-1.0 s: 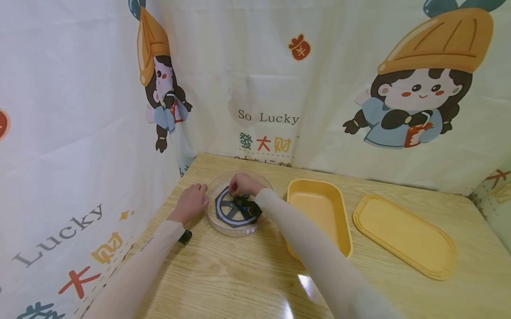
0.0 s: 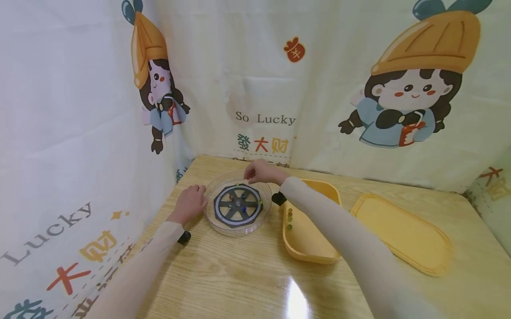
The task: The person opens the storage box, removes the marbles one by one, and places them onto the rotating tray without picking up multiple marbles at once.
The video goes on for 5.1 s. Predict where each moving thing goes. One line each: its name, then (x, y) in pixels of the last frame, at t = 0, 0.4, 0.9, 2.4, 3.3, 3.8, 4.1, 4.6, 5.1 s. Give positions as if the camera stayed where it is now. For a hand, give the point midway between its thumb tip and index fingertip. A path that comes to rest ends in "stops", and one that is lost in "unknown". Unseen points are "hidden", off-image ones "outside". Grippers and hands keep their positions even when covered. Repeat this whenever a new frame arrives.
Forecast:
dark blue glass marble: (290, 209) (290, 209) (290, 209) (291, 209) (288, 182) (264, 176) (253, 177) (246, 184) (247, 189)
right hand: (245, 182) (271, 182) (295, 199) (292, 213) (288, 185) (263, 178) (251, 179) (245, 185) (246, 189)

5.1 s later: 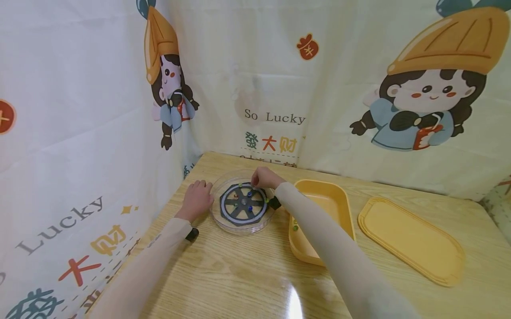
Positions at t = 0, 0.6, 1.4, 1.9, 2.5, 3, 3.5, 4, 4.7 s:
green glass marble: (295, 228) (295, 228) (295, 228) (295, 228) (295, 228) (295, 228) (296, 228) (297, 229) (299, 208)
right hand: (253, 188) (253, 188) (270, 179) (295, 206) (300, 228) (298, 231) (297, 234) (298, 236) (299, 214)

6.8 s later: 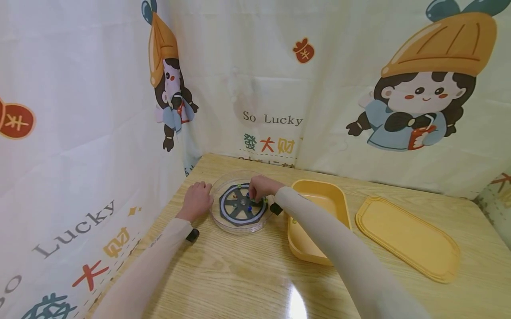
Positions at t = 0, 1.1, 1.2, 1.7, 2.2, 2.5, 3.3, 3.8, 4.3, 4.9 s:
yellow-green glass marble: (295, 220) (295, 220) (295, 220) (295, 220) (295, 220) (295, 219) (295, 221) (296, 213) (288, 193) (256, 184)
right hand: (253, 202) (266, 192) (272, 194) (298, 215) (297, 222) (295, 224) (296, 228) (297, 218) (290, 198) (255, 188)

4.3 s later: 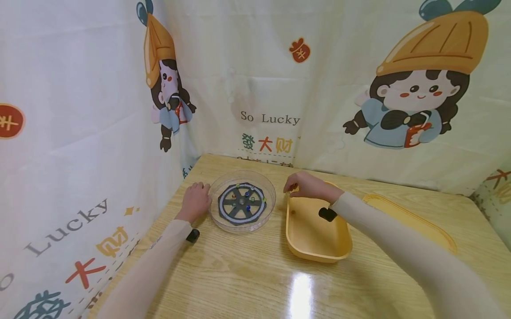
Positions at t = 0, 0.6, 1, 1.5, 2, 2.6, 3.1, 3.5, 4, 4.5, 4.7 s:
yellow-green glass marble: (286, 191) (253, 183) (238, 190) (226, 196) (221, 203) stops
right hand: (287, 196) (253, 187) (237, 192) (225, 201) (221, 208) (221, 210) (228, 199) (250, 194) (287, 203) (295, 213) (294, 212)

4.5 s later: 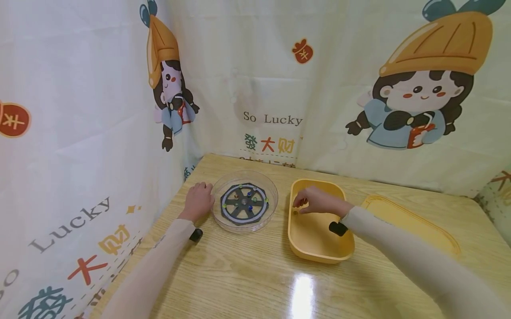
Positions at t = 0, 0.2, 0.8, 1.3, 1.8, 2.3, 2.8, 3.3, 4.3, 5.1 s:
reddish-brown glass marble: (295, 212) (295, 212) (294, 212) (295, 213) (295, 212) (300, 197) (288, 176) (258, 180) (232, 212) (233, 215)
right hand: (297, 213) (296, 212) (296, 217) (296, 219) (296, 217) (301, 201) (288, 180) (257, 182) (231, 217) (234, 221)

